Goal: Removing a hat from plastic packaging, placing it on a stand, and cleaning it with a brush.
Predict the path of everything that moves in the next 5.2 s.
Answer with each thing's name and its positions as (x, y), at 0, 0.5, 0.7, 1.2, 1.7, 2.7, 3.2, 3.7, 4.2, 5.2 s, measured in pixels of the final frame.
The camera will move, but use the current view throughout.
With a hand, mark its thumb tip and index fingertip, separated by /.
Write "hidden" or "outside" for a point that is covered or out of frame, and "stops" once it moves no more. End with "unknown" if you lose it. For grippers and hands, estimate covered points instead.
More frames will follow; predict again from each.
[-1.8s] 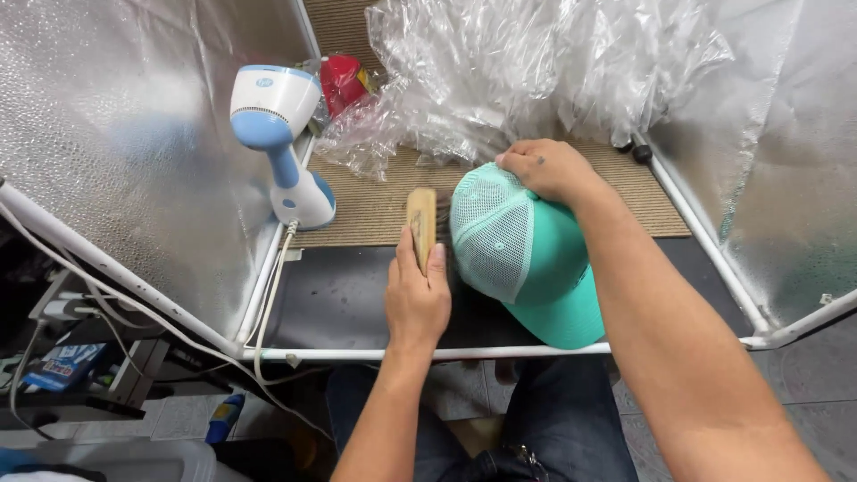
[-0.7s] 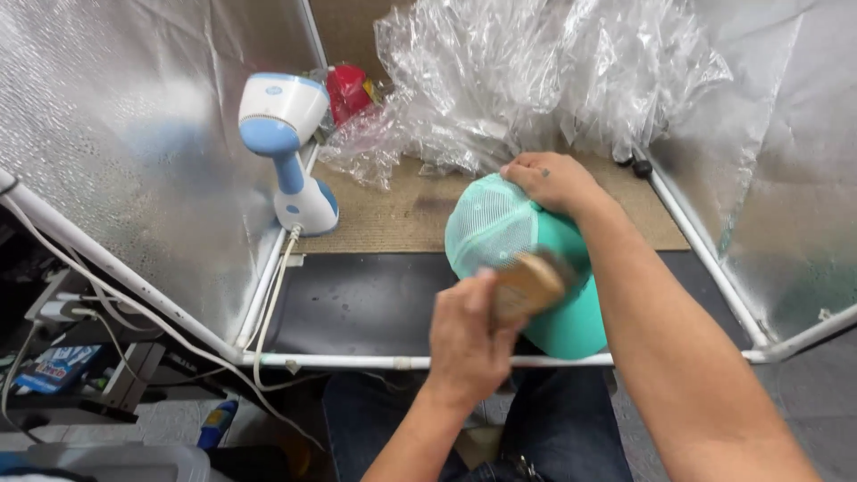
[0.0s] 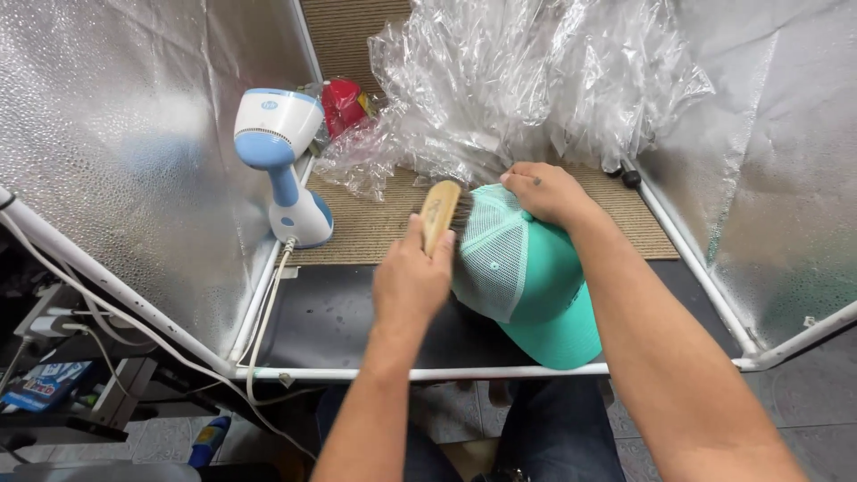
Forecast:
wooden bristle brush: (442, 218) (429, 242) (432, 233) (494, 186) (496, 176) (509, 181) (526, 186) (442, 237) (521, 259) (415, 258)
left hand: (455, 234)/(419, 215) (437, 250)/(422, 255) (446, 248)/(416, 235) (491, 211)/(474, 189) (506, 190)/(486, 170) (505, 197)/(493, 178) (506, 218)/(483, 186) (454, 268)/(417, 239) (514, 289)/(470, 247) (420, 289)/(410, 261)
right hand: (507, 174)/(502, 179) (537, 159)/(535, 174) (529, 164)/(534, 182) (509, 254)/(547, 215) (509, 253)/(550, 220) (511, 252)/(550, 220) (518, 248)/(552, 218) (525, 244)/(551, 219) (558, 229)/(549, 220) (524, 202)/(529, 191)

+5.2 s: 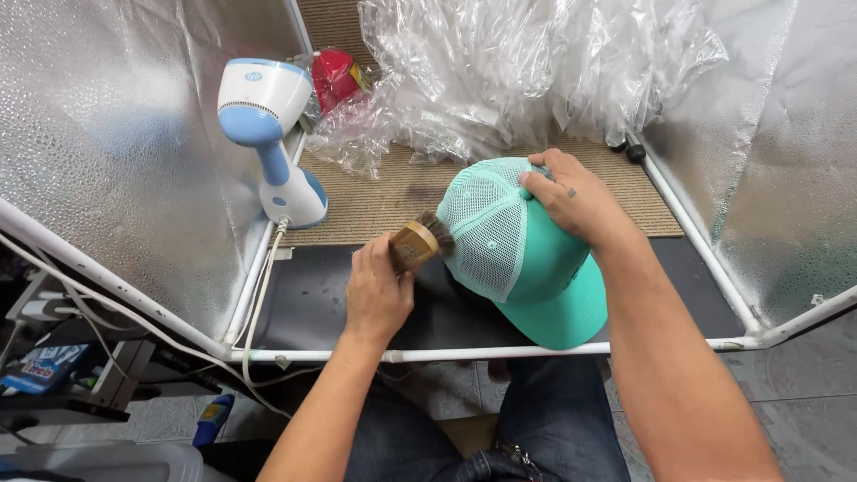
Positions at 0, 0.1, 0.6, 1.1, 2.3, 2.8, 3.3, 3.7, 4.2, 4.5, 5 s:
wooden bristle brush: (415, 245) (473, 299) (511, 243) (431, 216) (514, 185) (436, 241) (405, 203) (529, 232) (538, 156) (511, 157) (564, 190)
teal mesh baseball cap: (521, 249) (520, 253) (521, 251) (528, 250) (530, 248) (532, 247) (492, 256) (494, 281) (493, 262) stops
left hand: (421, 277)/(410, 248) (446, 289)/(441, 265) (491, 273)/(460, 222) (445, 236)/(420, 224) (506, 221)/(489, 181) (430, 260)/(411, 243) (402, 206)/(394, 200) (535, 258)/(521, 203) (540, 245)/(510, 222) (538, 246)/(509, 225) (533, 243)/(506, 222)
right hand: (528, 186)/(533, 174) (530, 190)/(536, 177) (526, 179)/(531, 165) (542, 168)/(533, 167) (553, 166)/(535, 167) (565, 158)/(545, 165) (563, 235)/(563, 241) (533, 267)/(535, 216) (543, 165)/(546, 171) (533, 160)/(528, 147) (562, 173)/(562, 180)

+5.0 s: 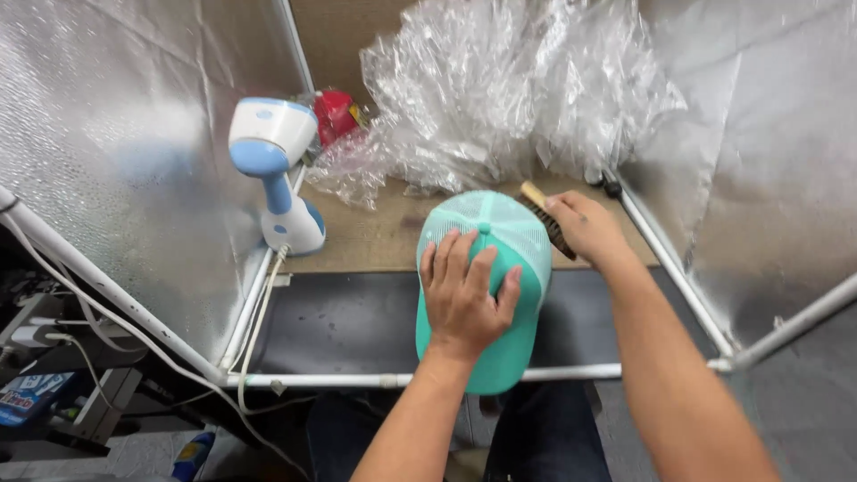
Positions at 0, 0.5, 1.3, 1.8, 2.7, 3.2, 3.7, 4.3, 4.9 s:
wooden bristle brush: (546, 217) (560, 254) (481, 184) (568, 211) (562, 254) (510, 223) (571, 256) (560, 267) (573, 259)
left hand: (518, 265)/(494, 245) (518, 265)/(494, 247) (519, 266)/(494, 247) (511, 259)/(489, 242) (480, 213)/(471, 221) (464, 218)/(466, 209) stops
right hand: (544, 201)/(545, 208) (539, 217)/(541, 224) (503, 188)/(501, 169) (588, 212)/(577, 211) (567, 261)/(575, 234) (516, 240)/(524, 212) (577, 251)/(581, 245) (568, 263)/(573, 260) (582, 270)/(590, 250)

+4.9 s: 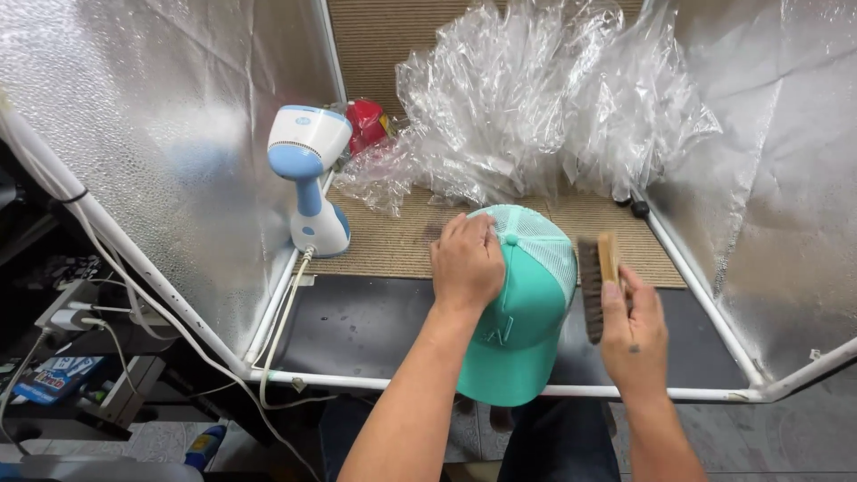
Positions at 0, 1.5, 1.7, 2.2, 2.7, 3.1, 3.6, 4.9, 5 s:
wooden bristle brush: (599, 281) (581, 277) (596, 300) (583, 267) (553, 231) (526, 231) (578, 247) (587, 244) (540, 237)
right hand: (609, 293)/(616, 274) (597, 288)/(609, 267) (608, 298)/(615, 291) (588, 266)/(587, 273) (562, 240)/(570, 226) (547, 243)/(553, 224) (583, 249)/(592, 252) (587, 247)/(595, 235) (559, 253)/(570, 229)

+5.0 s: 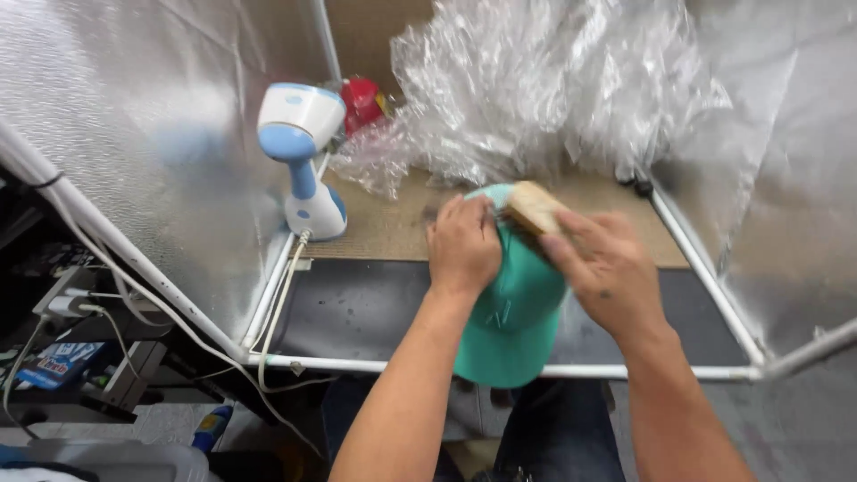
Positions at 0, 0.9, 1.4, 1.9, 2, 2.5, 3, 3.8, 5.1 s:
wooden bristle brush: (538, 218) (591, 283) (580, 235) (550, 187) (584, 241) (593, 286) (562, 215) (457, 203) (497, 179)
left hand: (488, 218)/(492, 211) (487, 216)/(492, 209) (488, 216)/(492, 210) (490, 214)/(494, 207) (489, 213)/(494, 207) (488, 213)/(494, 208) (497, 213)/(492, 199) (453, 212)/(447, 207) (518, 183)/(513, 182)
right hand: (558, 234)/(570, 210) (595, 291)/(607, 271) (583, 231)/(591, 224) (555, 192)/(556, 196) (558, 209)/(562, 216) (599, 281)/(605, 274) (561, 211)/(570, 216) (578, 239)/(575, 235) (524, 271)/(560, 234)

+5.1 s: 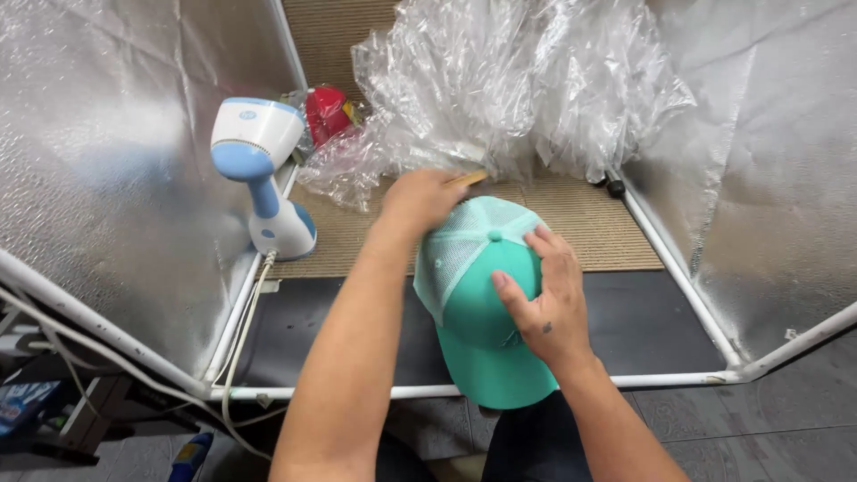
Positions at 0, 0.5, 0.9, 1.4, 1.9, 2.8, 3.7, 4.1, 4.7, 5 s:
wooden bristle brush: (463, 183) (486, 198) (531, 209) (446, 180) (407, 261) (429, 266) (412, 289) (412, 280) (434, 249) (439, 201)
left hand: (484, 187)/(480, 185) (475, 203)/(475, 187) (518, 220)/(516, 198) (448, 197)/(443, 188) (408, 273)/(401, 269) (435, 298)/(404, 267) (418, 291)/(407, 285) (430, 302)/(407, 285) (448, 282)/(426, 249) (442, 220)/(428, 198)

